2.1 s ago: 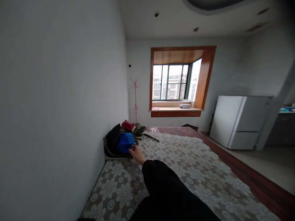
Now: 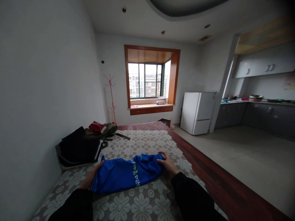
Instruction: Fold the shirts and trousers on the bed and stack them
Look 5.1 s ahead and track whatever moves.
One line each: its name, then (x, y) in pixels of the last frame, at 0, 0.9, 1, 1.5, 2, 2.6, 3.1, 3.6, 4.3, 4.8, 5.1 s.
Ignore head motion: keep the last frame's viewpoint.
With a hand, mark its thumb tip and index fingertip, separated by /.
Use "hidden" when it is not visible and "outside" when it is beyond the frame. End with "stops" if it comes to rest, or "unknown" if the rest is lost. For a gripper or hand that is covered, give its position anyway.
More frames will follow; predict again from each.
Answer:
blue marathon T-shirt: (128, 173) (131, 170) (131, 170) (131, 172) (133, 184) (139, 183) (141, 219) outside (143, 203) (138, 197) (137, 197)
right hand: (158, 160)/(159, 154) (164, 159)/(164, 154) (162, 159)/(163, 153) (165, 160)/(161, 156) (161, 159)/(160, 166) (160, 161)/(159, 160) (210, 218)/(204, 214) (185, 195)/(177, 195) (153, 159)/(153, 156) (151, 148)/(147, 151) (149, 152)/(145, 151)

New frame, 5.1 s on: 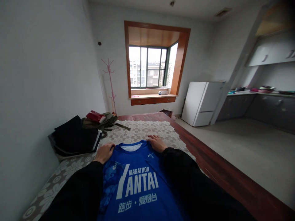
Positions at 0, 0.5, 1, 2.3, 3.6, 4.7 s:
blue marathon T-shirt: (137, 189) (137, 193) (138, 191) (137, 190) (137, 195) (141, 217)
left hand: (113, 148)/(116, 149) (123, 160)/(123, 151) (124, 160)/(121, 151) (119, 176)/(106, 162) (119, 174)/(106, 162) (84, 193)/(83, 198)
right hand: (150, 144)/(146, 142) (145, 158)/(144, 147) (144, 155)/(144, 145) (150, 163)/(159, 150) unknown

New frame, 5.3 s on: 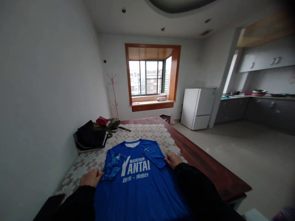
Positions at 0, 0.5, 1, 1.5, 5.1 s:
blue marathon T-shirt: (137, 184) (136, 182) (136, 179) (136, 175) (140, 200)
left hand: (103, 172)/(99, 178) (106, 163)/(102, 169) (109, 153)/(108, 156) (110, 149)/(109, 151) unknown
right hand: (166, 159)/(168, 161) (161, 152)/(164, 154) (156, 146)/(157, 146) (155, 142)/(157, 142) outside

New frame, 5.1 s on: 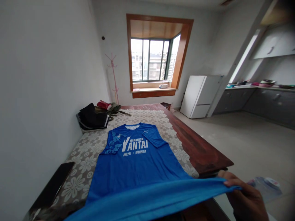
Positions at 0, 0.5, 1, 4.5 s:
blue marathon T-shirt: (138, 169) (138, 169) (139, 169) (137, 159)

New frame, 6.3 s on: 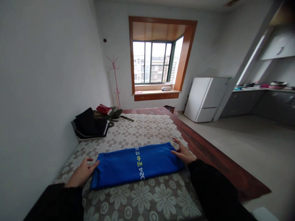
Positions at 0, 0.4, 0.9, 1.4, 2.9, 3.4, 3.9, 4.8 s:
blue marathon T-shirt: (137, 163) (138, 164) (138, 169) (138, 169) (137, 169) (138, 169) (141, 165) (146, 168)
left hand: (98, 161)/(94, 162) (94, 184)/(90, 183) (90, 192)/(84, 193) (97, 177)/(99, 177) (93, 175)/(90, 176) (91, 192)/(92, 196) (95, 189)/(89, 194) (143, 159)/(142, 151)
right hand: (173, 151)/(173, 140) (181, 163)/(183, 166) (187, 166)/(187, 170) (178, 162)/(177, 163) (153, 158)/(151, 156) (120, 168)/(119, 165) (101, 168)/(100, 164) (141, 140)/(141, 137)

